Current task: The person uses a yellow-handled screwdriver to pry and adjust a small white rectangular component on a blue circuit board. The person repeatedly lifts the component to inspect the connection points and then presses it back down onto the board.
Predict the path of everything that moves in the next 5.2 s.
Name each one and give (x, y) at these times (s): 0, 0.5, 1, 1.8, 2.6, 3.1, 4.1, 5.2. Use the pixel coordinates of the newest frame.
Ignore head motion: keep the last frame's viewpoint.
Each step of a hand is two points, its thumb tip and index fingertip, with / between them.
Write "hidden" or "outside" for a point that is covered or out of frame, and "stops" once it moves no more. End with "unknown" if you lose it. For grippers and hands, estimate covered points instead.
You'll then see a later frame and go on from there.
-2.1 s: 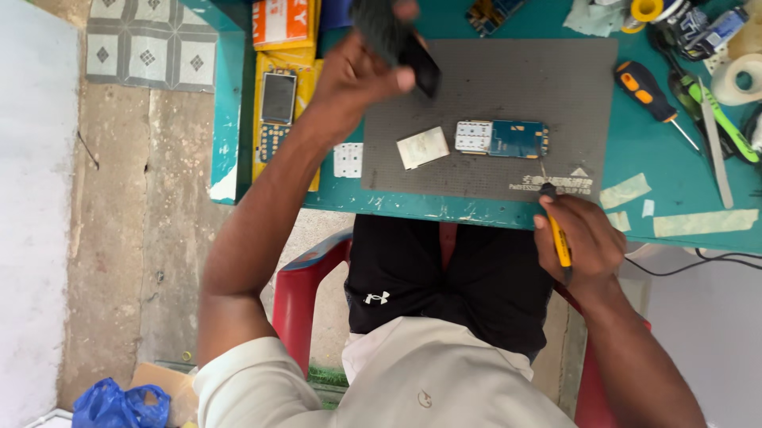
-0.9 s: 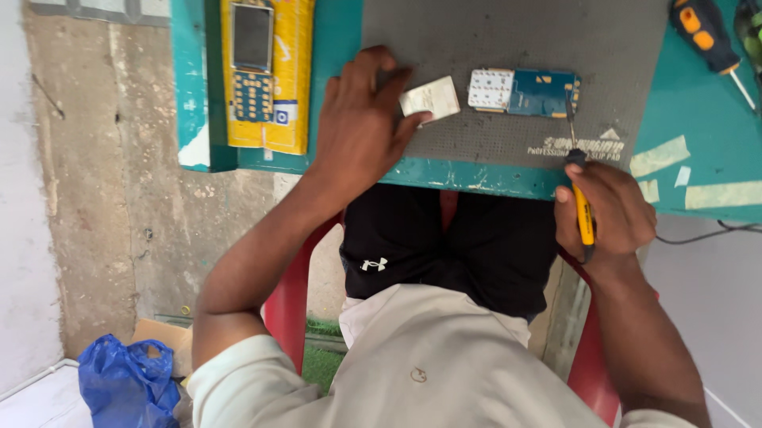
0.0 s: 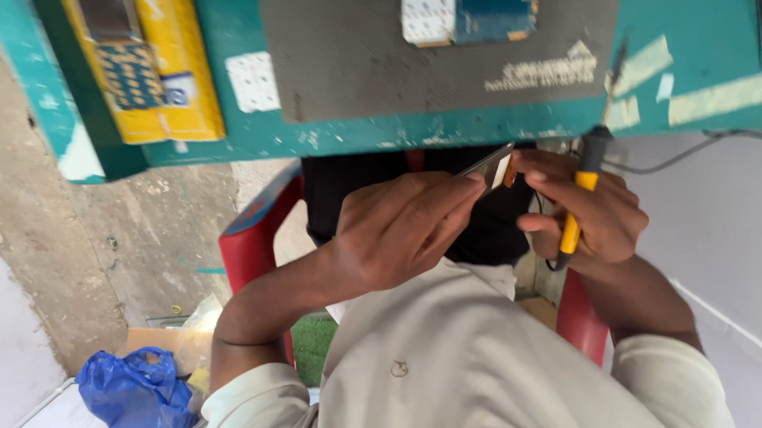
yellow-handled soldering iron (screwdriver-like tool): (592, 157) (580, 165) (571, 177) (586, 119) (566, 138) (542, 156) (536, 158) (574, 133)
small white LCD screen with orange ribbon: (489, 170) (500, 197) (491, 203) (432, 76) (453, 59) (469, 54) (479, 52) (499, 188)
left hand: (469, 188)/(466, 173) (499, 248)/(476, 190) (493, 245)/(488, 167) (456, 112)/(424, 4) (460, 83)/(456, 3) (468, 64)/outside (474, 70)/outside (486, 186)/(503, 162)
right hand: (519, 208)/(539, 173) (545, 194)/(554, 187) (550, 206)/(556, 199) (633, 197)/(584, 101) (543, 162)/(561, 111) (527, 180)/(546, 133) (524, 174)/(544, 143) (524, 174)/(539, 153)

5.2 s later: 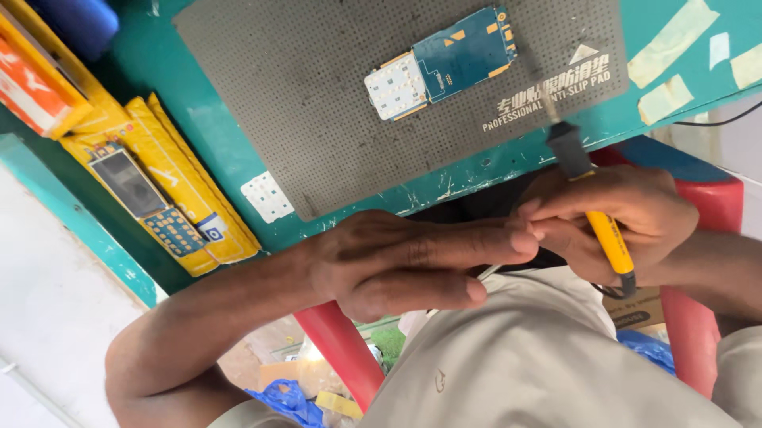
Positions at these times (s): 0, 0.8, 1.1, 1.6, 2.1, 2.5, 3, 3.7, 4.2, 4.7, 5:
yellow-handled soldering iron (screwdriver-like tool): (579, 169) (606, 186) (591, 190) (571, 200) (570, 206) (573, 192) (590, 174) (573, 166) (551, 157) (553, 164) (555, 179)
small white LCD screen with orange ribbon: (494, 264) (454, 244) (450, 244) (454, 256) (456, 252) (447, 239) (473, 219) (476, 239) (408, 113) stops
left hand: (468, 288)/(474, 275) (473, 254)/(470, 230) (474, 251)/(469, 233) (477, 271)/(480, 246) (479, 267)/(483, 241) (472, 250)/(468, 230) (482, 258)/(470, 196) (470, 251)/(463, 198) (414, 137)/(390, 66) (427, 140)/(392, 65) (432, 145)/(399, 69)
right hand: (530, 222)/(539, 203) (527, 246)/(536, 212) (516, 227)/(534, 212) (512, 249)/(526, 228) (509, 255)/(527, 231) (512, 245)/(530, 221) (540, 233)/(544, 209) (529, 226)/(525, 200) (560, 188)/(552, 118) (552, 213)/(560, 132) (547, 214)/(553, 152)

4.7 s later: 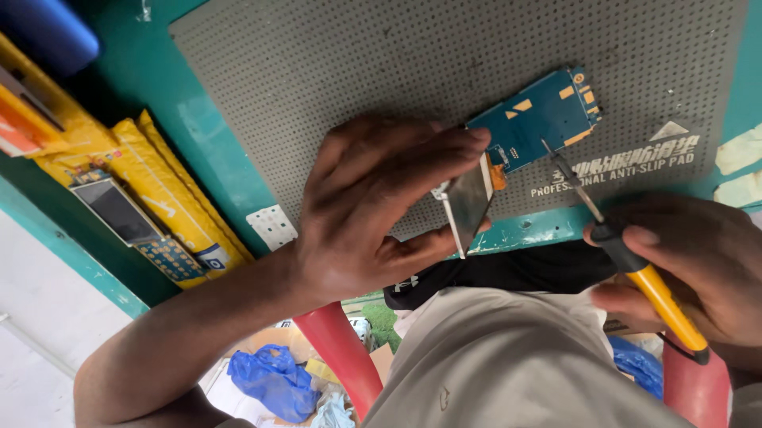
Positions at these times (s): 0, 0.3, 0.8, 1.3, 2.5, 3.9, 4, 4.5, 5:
yellow-handled soldering iron (screwdriver-like tool): (619, 250) (615, 262) (594, 260) (593, 258) (590, 257) stops
small white LCD screen with orange ribbon: (469, 202) (474, 203) (492, 202) (490, 198) (495, 199) stops
left hand: (481, 222)/(459, 152) (488, 233)/(465, 152) (493, 221)/(480, 145) (496, 220)/(478, 141) (499, 219)/(480, 147) (498, 216)/(479, 143) (499, 216)/(481, 144) (499, 218)/(483, 148) (502, 215)/(488, 143)
right hand: (602, 293)/(641, 227) (592, 285)/(626, 246) (580, 266)/(598, 252) (582, 270)/(593, 245) (576, 266)/(594, 242) (575, 269)/(595, 244) (575, 269)/(595, 242) (573, 269)/(593, 246) (569, 266)/(588, 245)

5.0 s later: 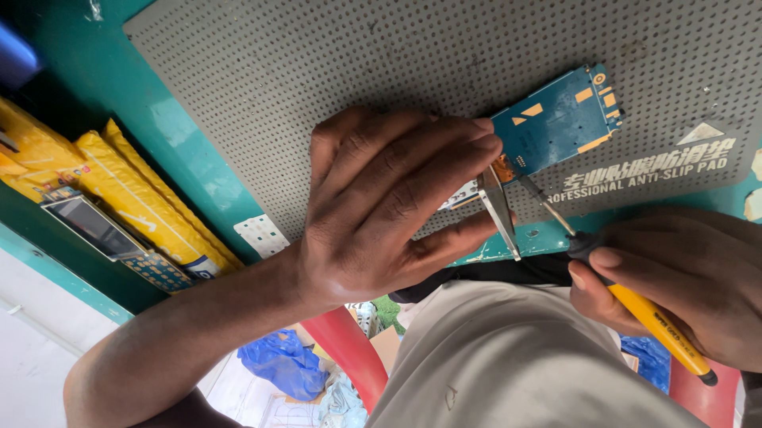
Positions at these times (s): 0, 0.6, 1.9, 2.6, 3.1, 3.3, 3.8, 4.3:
yellow-handled soldering iron (screwdriver-like tool): (598, 262) (599, 262) (595, 264) (593, 265) (594, 265) (604, 268) (671, 245) (653, 305)
small white LCD screen with orange ribbon: (498, 208) (498, 207) (495, 210) (495, 209) (494, 208) (487, 215) (467, 324) (482, 350)
left hand: (501, 223)/(482, 148) (502, 227)/(478, 145) (499, 224)/(478, 146) (498, 223)/(476, 144) (498, 223)/(472, 144) (495, 227)/(469, 152) (497, 319)/(445, 306) (524, 356)/(452, 393)
right hand: (580, 269)/(601, 249) (582, 272)/(603, 248) (579, 265)/(601, 246) (578, 268)/(600, 247) (576, 272)/(597, 249) (590, 278)/(616, 255) (577, 256)/(592, 246) (559, 316)/(579, 301)

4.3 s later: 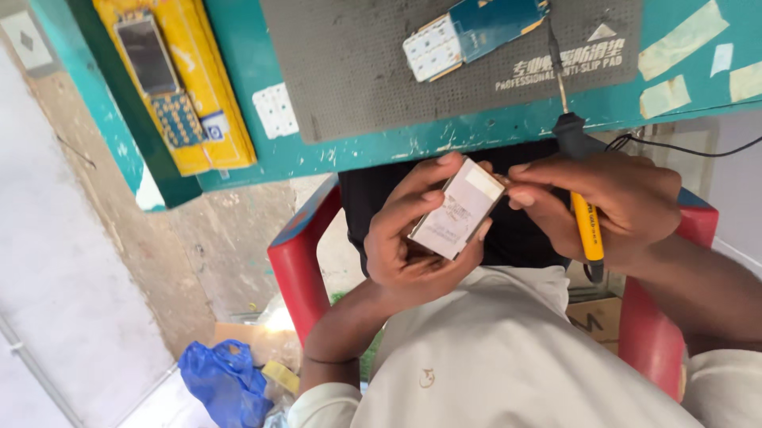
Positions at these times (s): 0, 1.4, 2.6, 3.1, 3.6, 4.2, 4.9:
yellow-handled soldering iron (screwdriver-like tool): (575, 155) (575, 176) (567, 190) (560, 195) (554, 193) (562, 192) (591, 156)
small white LCD screen with orange ribbon: (457, 208) (441, 208) (454, 213) (455, 210) (451, 203) (453, 206) (396, 125)
left hand: (489, 225)/(436, 194) (471, 213)/(450, 189) (490, 219)/(476, 199) (484, 217)/(478, 197) (477, 207)/(477, 195) (486, 205)/(479, 199) (411, 158)/(395, 114)
right hand: (515, 187)/(528, 161) (509, 214)/(517, 187) (502, 216)/(518, 195) (510, 211)/(517, 190) (502, 212)/(514, 193) (507, 212)/(518, 195) (523, 179)/(546, 157)

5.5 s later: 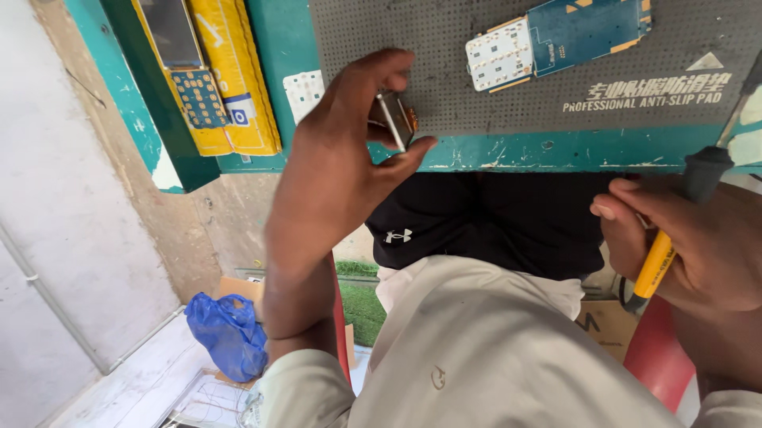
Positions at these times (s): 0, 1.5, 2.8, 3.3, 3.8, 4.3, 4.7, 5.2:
yellow-handled soldering iron (screwdriver-like tool): (697, 188) (616, 181) (629, 157) (623, 163) (636, 147) (661, 126) (653, 145) (611, 178)
small white LCD screen with orange ribbon: (393, 120) (514, 67) (532, 192) (550, 181) (556, 168) (528, 157) (499, 79) (517, 76)
left hand: (425, 145)/(400, 62) (555, 93)/(508, 0) (543, 211)/(521, 180) (553, 192)/(535, 195) (531, 192)/(541, 182) (557, 177)/(536, 121) (539, 107)/(495, 31) (545, 98)/(521, 15)
right hand: (603, 215)/(615, 186) (598, 201)/(618, 149) (554, 195)/(587, 158) (563, 196)/(572, 164) (572, 175)/(601, 143) (590, 158)/(618, 127) (606, 189)/(636, 114) (595, 214)/(635, 152)

